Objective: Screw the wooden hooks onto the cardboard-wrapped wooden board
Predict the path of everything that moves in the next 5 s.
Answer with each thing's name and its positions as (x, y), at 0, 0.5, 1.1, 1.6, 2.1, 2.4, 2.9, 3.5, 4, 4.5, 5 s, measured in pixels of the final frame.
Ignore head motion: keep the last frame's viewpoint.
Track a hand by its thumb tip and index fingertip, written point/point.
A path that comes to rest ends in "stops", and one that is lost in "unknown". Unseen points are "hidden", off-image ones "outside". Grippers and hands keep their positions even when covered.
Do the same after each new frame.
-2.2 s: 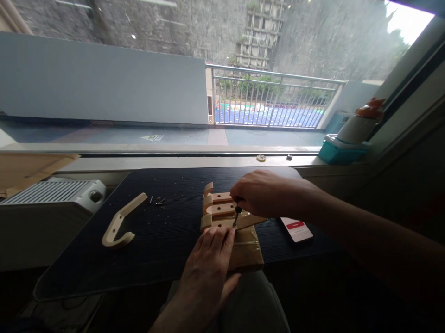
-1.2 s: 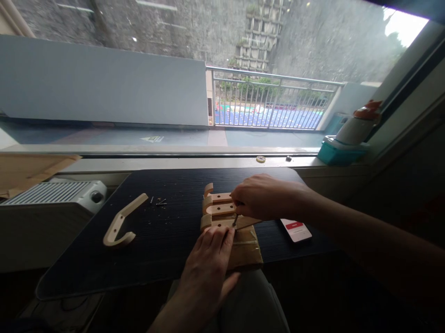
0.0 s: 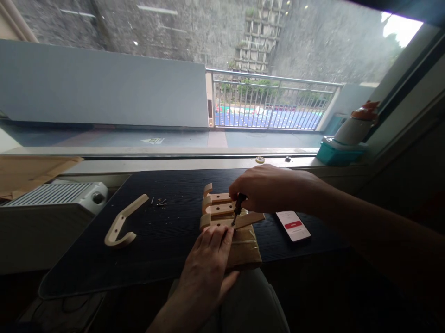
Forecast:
right hand: (248, 203)/(239, 204) (239, 202)/(246, 206) (243, 203)/(243, 208) (243, 203)/(236, 203) (237, 201)/(243, 206) (244, 204)/(236, 206) (246, 199)/(246, 204) (250, 202)/(249, 205) (247, 198)/(249, 204) (239, 190)/(242, 192) (239, 188)/(243, 192)

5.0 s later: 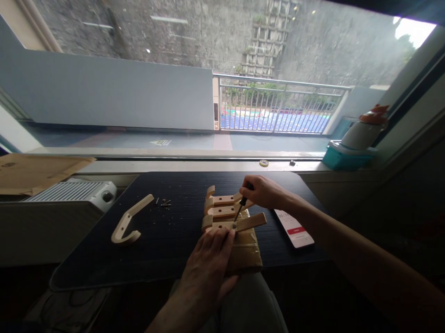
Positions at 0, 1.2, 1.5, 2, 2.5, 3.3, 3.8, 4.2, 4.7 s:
black-handled screwdriver: (243, 201) (239, 209) stops
right hand: (241, 191)/(245, 194) (236, 200)/(241, 203) (235, 202)/(238, 204) (236, 201)/(238, 203) (235, 201)/(237, 203) (232, 205)/(233, 206) (241, 204)/(239, 208) (236, 203)/(242, 206) (238, 205)/(240, 211)

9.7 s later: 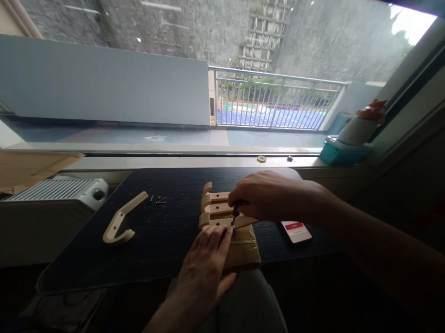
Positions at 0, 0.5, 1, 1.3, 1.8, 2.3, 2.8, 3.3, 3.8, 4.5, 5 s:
right hand: (245, 206)/(244, 213) (243, 203)/(245, 207) (244, 202)/(243, 209) (240, 199)/(244, 204) (244, 208)/(239, 212) (240, 205)/(240, 205) (243, 205)/(246, 211) (244, 204)/(241, 207) (242, 206)/(245, 210) stops

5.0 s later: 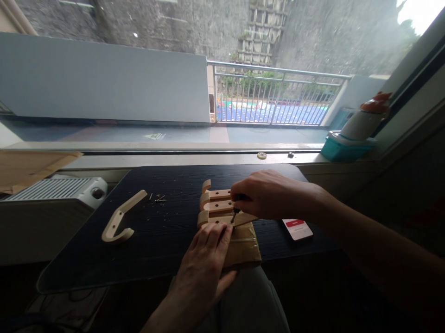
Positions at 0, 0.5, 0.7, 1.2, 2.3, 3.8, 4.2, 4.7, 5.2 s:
right hand: (238, 202)/(246, 209) (231, 197)/(238, 200) (240, 201)/(238, 201) (236, 202)/(241, 206) (241, 199)/(242, 203) (239, 201)/(245, 207) (242, 206)/(245, 211) (234, 199)/(243, 203) (244, 203)/(244, 209)

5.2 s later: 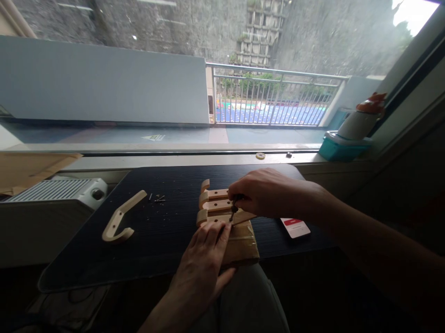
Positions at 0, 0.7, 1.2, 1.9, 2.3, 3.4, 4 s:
right hand: (241, 201)/(241, 207) (242, 200)/(241, 207) (230, 195)/(240, 201) (234, 198)/(239, 203) (240, 200)/(237, 204) stops

